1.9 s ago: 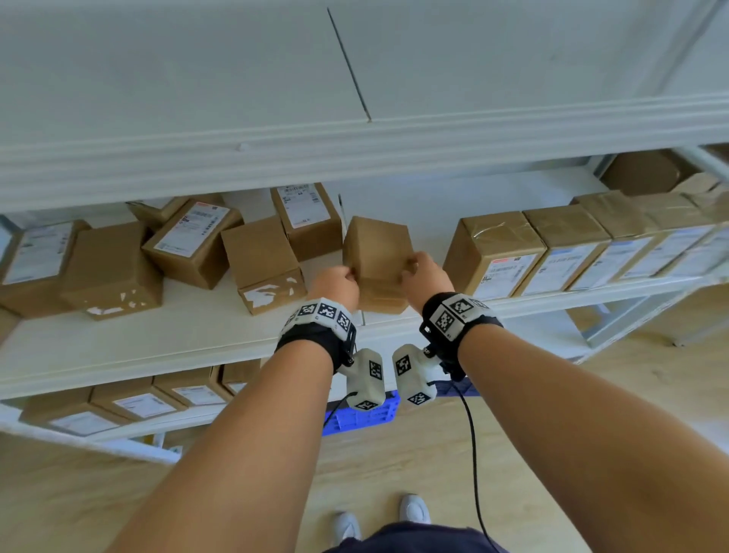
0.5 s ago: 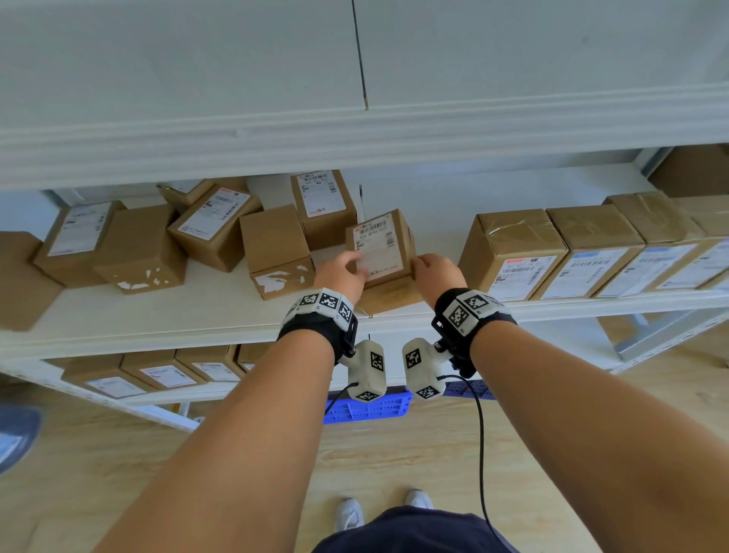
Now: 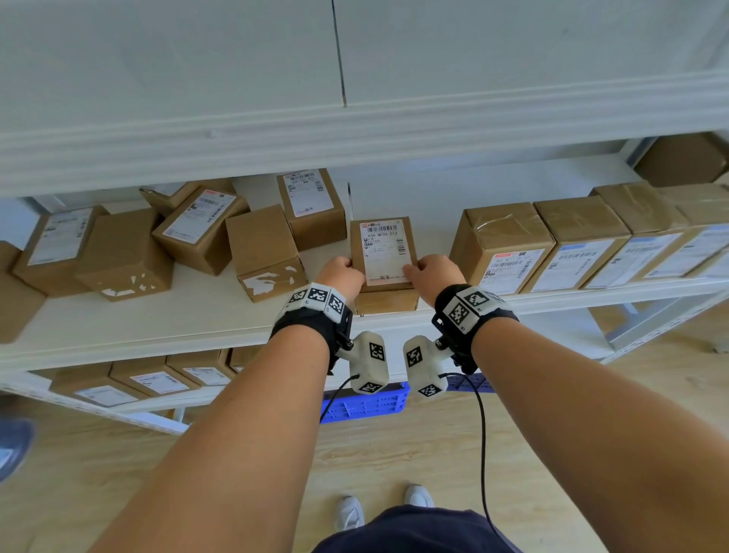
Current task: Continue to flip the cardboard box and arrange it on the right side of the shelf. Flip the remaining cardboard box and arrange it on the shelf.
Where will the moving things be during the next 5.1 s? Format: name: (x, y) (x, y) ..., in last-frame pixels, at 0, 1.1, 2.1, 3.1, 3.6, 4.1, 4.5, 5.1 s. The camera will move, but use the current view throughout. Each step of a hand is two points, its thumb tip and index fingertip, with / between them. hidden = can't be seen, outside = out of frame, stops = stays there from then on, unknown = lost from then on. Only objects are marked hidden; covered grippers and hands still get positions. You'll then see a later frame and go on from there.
cardboard box with white label: (384, 265) (396, 257) (434, 257) (435, 251) stops
labeled cardboard box with taped end: (311, 208) (311, 208) (311, 208) (311, 208) (304, 207) (306, 212) (310, 238) (322, 268)
cardboard box with large torn sticker patches: (265, 252) (265, 252) (265, 252) (249, 241) (242, 245) (245, 240) (238, 238) (238, 245)
left hand: (361, 274)/(362, 267) (376, 224)/(357, 221) (415, 230)/(388, 229) (267, 262)/(283, 257) (252, 235)/(257, 222) (255, 228)/(261, 215) (247, 246)/(261, 237) (289, 265)/(289, 279)
right hand: (410, 265)/(413, 278) (465, 251)/(448, 228) (516, 243)/(502, 218) (328, 241)/(319, 221) (296, 218)/(301, 197) (290, 214)/(300, 213) (313, 238)/(301, 228) (345, 264)/(349, 248)

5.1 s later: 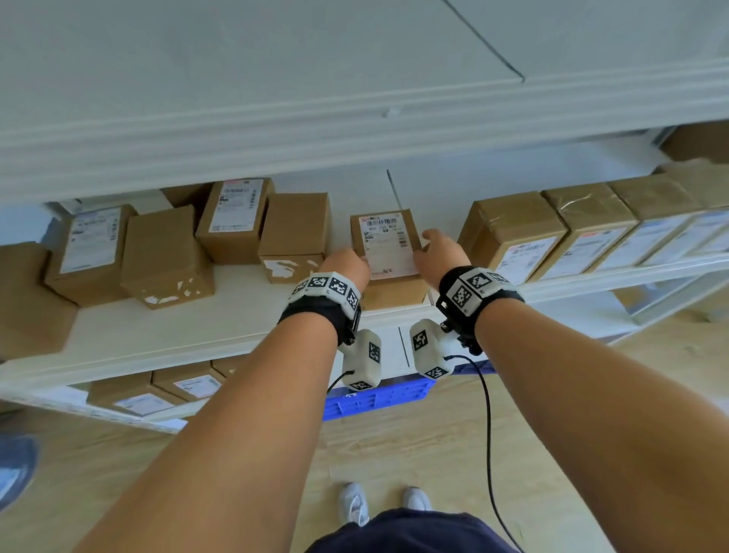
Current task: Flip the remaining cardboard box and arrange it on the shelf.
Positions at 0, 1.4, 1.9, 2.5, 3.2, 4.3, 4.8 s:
labeled cardboard box with taped end: (387, 258) (406, 248) (436, 251) (440, 250) stops
cardboard box with large torn sticker patches: (295, 236) (295, 236) (295, 236) (295, 236) (295, 236) (304, 267) (304, 264)
left hand: (363, 255)/(358, 270) (395, 226)/(364, 210) (427, 230)/(405, 207) (428, 225)/(403, 205) (260, 262)/(242, 245) (256, 265)/(269, 267) (283, 258)/(267, 278)
right hand: (424, 252)/(421, 235) (495, 226)/(479, 191) (521, 236)/(505, 209) (516, 227)/(501, 199) (322, 250)/(325, 233) (322, 258)/(329, 257) (330, 274)/(331, 265)

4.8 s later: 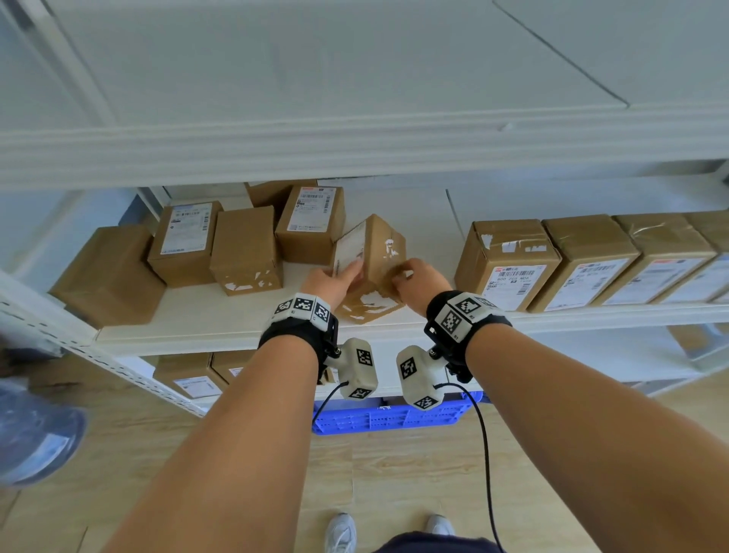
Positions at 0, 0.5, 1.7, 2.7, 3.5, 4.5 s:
cardboard box with large torn sticker patches: (370, 268) (383, 281) (385, 290) (400, 270) (442, 266) (444, 264)
left hand: (362, 257)/(339, 276) (364, 280)/(364, 284) (376, 281)/(344, 262) (363, 243)/(365, 256) (429, 242)/(409, 247) (286, 236)/(285, 229)
right hand: (401, 277)/(399, 270) (408, 280)/(406, 286) (414, 273)/(423, 280) (448, 265)/(432, 244) (517, 243)/(503, 236) (338, 239)/(336, 222)

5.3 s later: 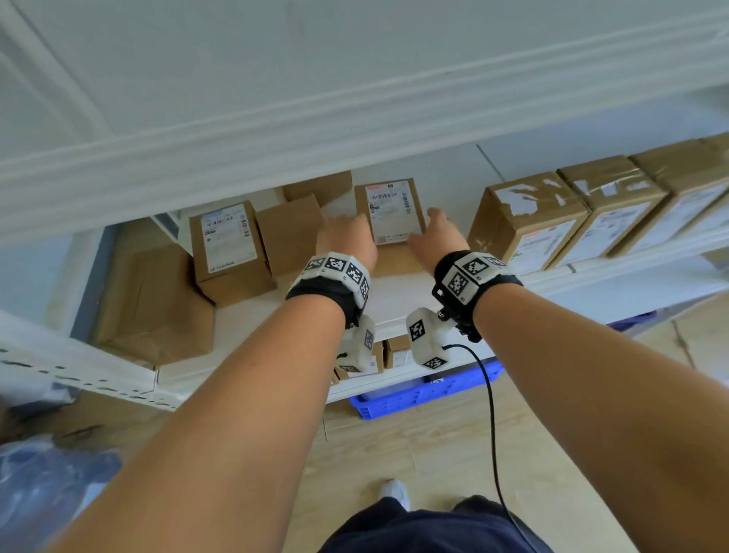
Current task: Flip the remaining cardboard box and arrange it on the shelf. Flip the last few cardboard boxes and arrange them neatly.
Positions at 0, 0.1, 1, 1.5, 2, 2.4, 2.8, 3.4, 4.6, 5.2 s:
cardboard box with red-marked label: (391, 225) (401, 236) (416, 247) (423, 255) (444, 247) (460, 242) (462, 244) (455, 238) stops
cardboard box with blue-marked label: (320, 189) (320, 189) (320, 189) (320, 189) (320, 189) (320, 189) (320, 189) (320, 189) (320, 189) (301, 174)
left hand: (358, 231)/(360, 227) (366, 236)/(365, 231) (395, 289)/(383, 273) (379, 243)/(369, 214) (441, 229)/(414, 207) (460, 229)/(436, 205) (454, 233)/(437, 208) (404, 257)/(401, 217) (256, 262)/(254, 243) (279, 228)/(266, 209)
right hand: (418, 235)/(426, 215) (426, 243)/(435, 230) (444, 291)/(456, 262) (485, 249)/(478, 212) (543, 254)/(529, 205) (552, 257)/(528, 203) (545, 258)/(527, 202) (518, 249)/(499, 202) (330, 248)/(331, 234) (295, 183)/(288, 160)

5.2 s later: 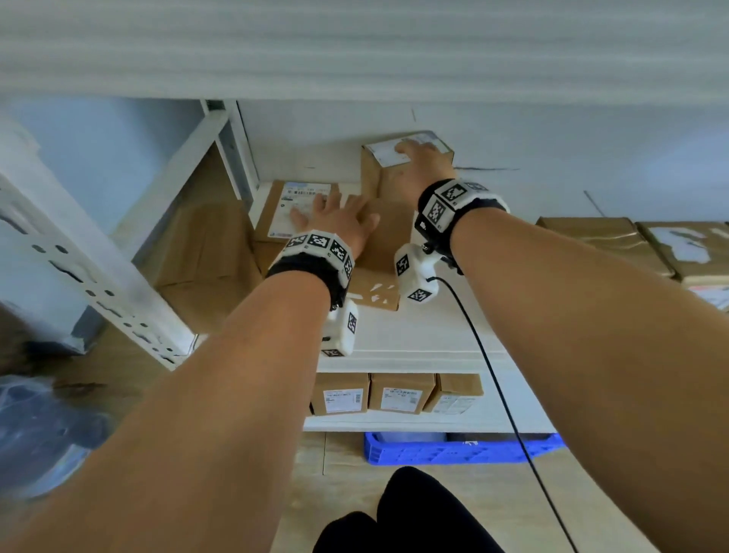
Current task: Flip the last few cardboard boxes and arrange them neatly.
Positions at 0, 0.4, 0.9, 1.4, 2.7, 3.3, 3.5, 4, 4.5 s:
cardboard box with blue-marked label: (406, 169) (395, 168) (386, 168) (416, 173) (453, 247) (466, 283) (460, 287) (474, 252) (475, 266)
left hand: (374, 215)/(362, 194) (372, 214)/(362, 197) (374, 214)/(363, 197) (373, 215)/(363, 197) (350, 252)/(370, 226) (406, 268)/(416, 254) (430, 277)/(433, 279) (444, 240)/(442, 236) (439, 276)/(427, 252)
right hand: (404, 172)/(401, 148) (368, 187)/(366, 165) (369, 175)/(370, 157) (401, 167)/(402, 150) (419, 255)/(445, 222) (501, 277)/(504, 254) (489, 300)/(496, 285) (506, 292)/(512, 260) (534, 315)/(530, 269)

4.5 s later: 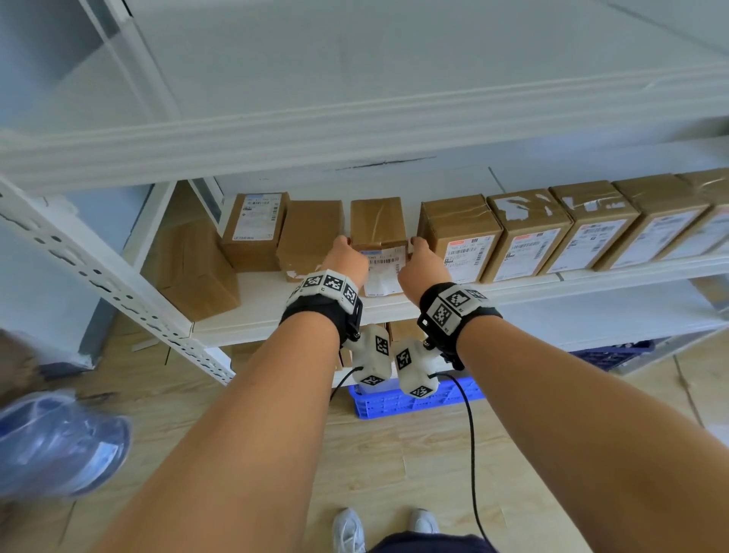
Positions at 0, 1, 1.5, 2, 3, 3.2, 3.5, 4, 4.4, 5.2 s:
cardboard box with blue-marked label: (379, 243) (405, 243) (392, 241) stops
cardboard box with small white sticker scraps: (310, 237) (310, 237) (310, 237) (305, 240) (299, 251) (299, 256) (300, 262) (307, 260) (327, 255) (339, 253)
left hand: (350, 254)/(345, 239) (396, 236)/(396, 216) (345, 229)/(344, 227) (266, 269)/(264, 253) (251, 262)/(260, 232) (253, 249)/(260, 235) (261, 244)/(266, 243) (282, 245)/(258, 224) (308, 237)/(306, 220) (308, 233)/(302, 210)
right hand: (415, 270)/(415, 240) (467, 246)/(455, 213) (440, 219)/(420, 193) (329, 264)/(337, 235) (326, 257)/(329, 232) (322, 250)/(321, 243) (322, 266)/(329, 243) (352, 242)/(342, 207) (390, 237)/(385, 217) (389, 235)/(385, 205)

